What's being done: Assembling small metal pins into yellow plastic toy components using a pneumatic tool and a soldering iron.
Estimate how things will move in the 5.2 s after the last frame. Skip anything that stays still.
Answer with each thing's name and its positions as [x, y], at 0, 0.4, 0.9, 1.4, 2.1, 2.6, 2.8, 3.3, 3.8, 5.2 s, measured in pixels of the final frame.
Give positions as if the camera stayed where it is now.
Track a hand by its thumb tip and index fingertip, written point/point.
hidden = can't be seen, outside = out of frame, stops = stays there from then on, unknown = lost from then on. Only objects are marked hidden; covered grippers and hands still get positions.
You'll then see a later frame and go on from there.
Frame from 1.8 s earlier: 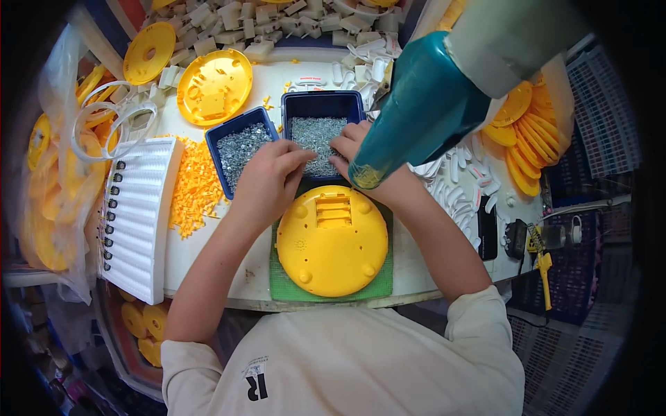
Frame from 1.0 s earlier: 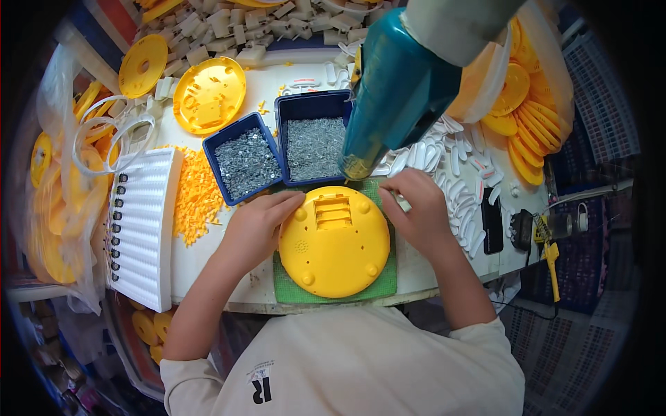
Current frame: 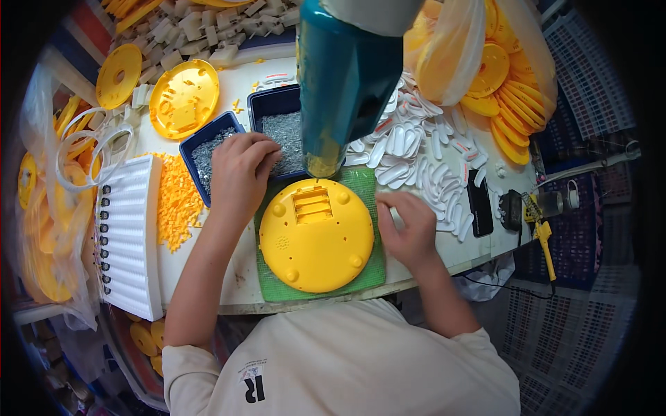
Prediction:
teal pneumatic screwdriver: [347, 75] [347, 75] [347, 75] [347, 75] [347, 75] [347, 75] [359, 72] [406, 103] [441, 150] [429, 188]
left hand: [275, 156]/[271, 152] [250, 230]/[248, 226] [265, 243]/[264, 232] [285, 154]/[286, 141] [284, 151]/[280, 145] [262, 212]/[263, 205] [277, 254]/[277, 247] [300, 290]/[296, 285] [294, 277]/[285, 252] [298, 228]/[273, 193]
right hand: [380, 207]/[378, 198] [327, 141]/[327, 137] [328, 141]/[325, 135] [354, 167]/[355, 157] [356, 280]/[359, 275] [397, 202]/[400, 183] [391, 147]/[344, 95] [415, 163]/[327, 114] [462, 181]/[357, 145] [440, 205]/[336, 178]

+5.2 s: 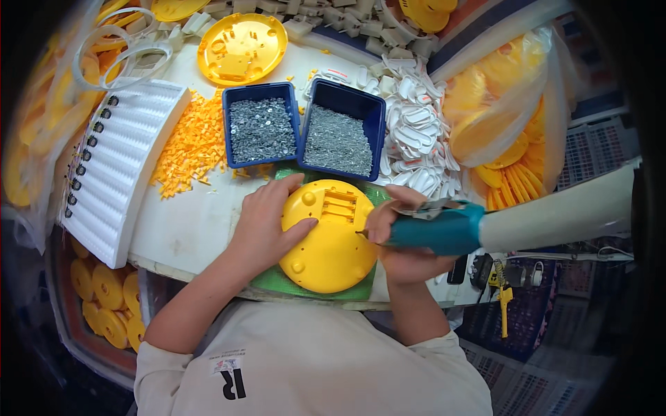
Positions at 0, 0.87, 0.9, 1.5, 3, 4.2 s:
teal pneumatic screwdriver: [439, 229] [401, 259] [414, 252] [377, 203] [446, 190] [432, 255]
left hand: [311, 222]/[299, 179] [315, 225]/[300, 180] [313, 227]/[298, 182] [309, 232]/[290, 190] [361, 216]/[361, 189] [369, 263]/[386, 229]
right hand: [467, 244]/[385, 191] [350, 269]/[310, 239] [393, 269]/[318, 230] [375, 217]/[283, 189] [480, 205]/[414, 150] [462, 269]/[408, 230]

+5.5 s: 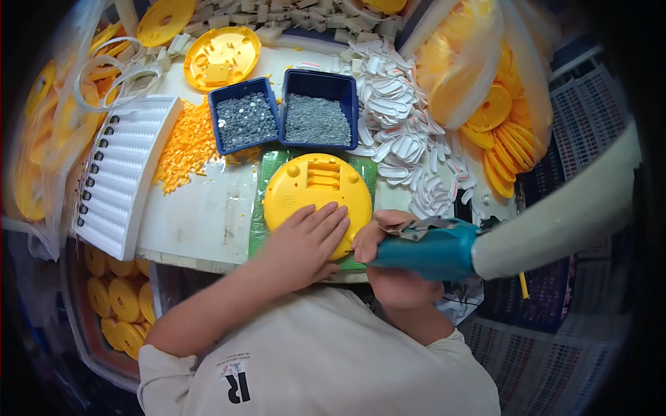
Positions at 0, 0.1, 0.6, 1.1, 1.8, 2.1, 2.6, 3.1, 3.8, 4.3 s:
teal pneumatic screwdriver: [429, 250] [414, 242] [352, 260] [439, 187] [403, 175] [400, 172] [459, 178] [519, 176] [451, 160] [442, 155]
left hand: [332, 260]/[343, 218] [304, 264]/[320, 215] [292, 250]/[307, 226] [314, 266]/[314, 219] [344, 249]/[341, 211] [343, 249]/[340, 212] [352, 221]/[347, 202] [397, 274]/[415, 261] [305, 123]/[301, 118] [334, 193]/[341, 182]
right hand: [440, 270]/[374, 213] [429, 261]/[347, 209] [312, 271]/[285, 250] [462, 222]/[393, 150] [441, 179]/[353, 139] [438, 181]/[358, 155] [499, 200]/[402, 129] [561, 204]/[472, 133] [491, 174]/[405, 130] [478, 171]/[388, 125]

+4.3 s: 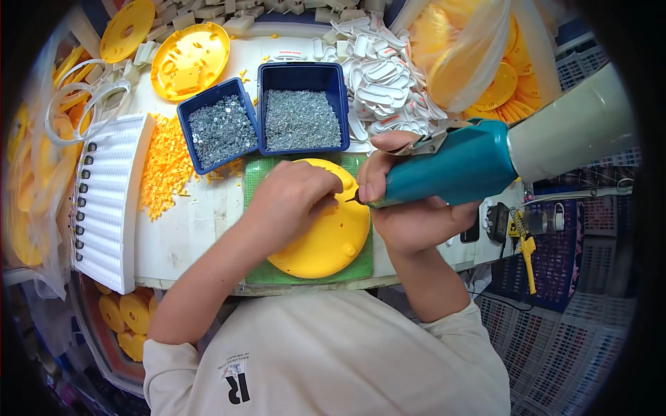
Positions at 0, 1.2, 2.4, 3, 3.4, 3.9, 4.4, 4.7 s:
round yellow toy housing with battery compartment: [315, 220] [313, 220] [311, 220] [308, 217] [302, 218] stops
teal pneumatic screwdriver: [447, 167] [447, 185] [450, 186] [402, 195] [442, 197] [361, 219] [417, 234] [382, 278]
left hand: [327, 201]/[333, 190] [329, 232]/[341, 174] [320, 209]/[329, 181] [321, 206]/[321, 165] [298, 203]/[290, 162] [281, 223]/[258, 190] [279, 222]/[259, 189] [288, 271]/[297, 243]
right hand: [489, 185]/[381, 130] [487, 208]/[381, 147] [484, 208]/[383, 145] [426, 203]/[341, 175] [459, 211]/[348, 157] [350, 229]/[267, 211] [413, 270]/[284, 212] [361, 293]/[280, 260]

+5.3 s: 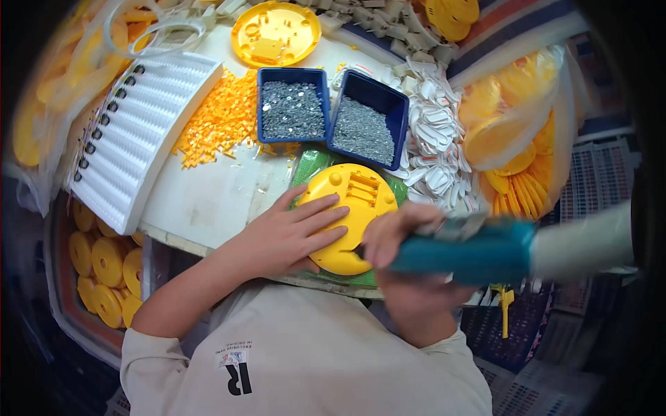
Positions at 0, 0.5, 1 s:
round yellow toy housing with battery compartment: [347, 218] [355, 220] [375, 222]
teal pneumatic screwdriver: [466, 251] [434, 101] [434, 101]
left hand: [317, 265]/[341, 232] [325, 281]/[356, 238] [353, 254]/[356, 201]
right hand: [471, 267]/[400, 198] [417, 207]/[413, 186] [396, 256]/[409, 202]

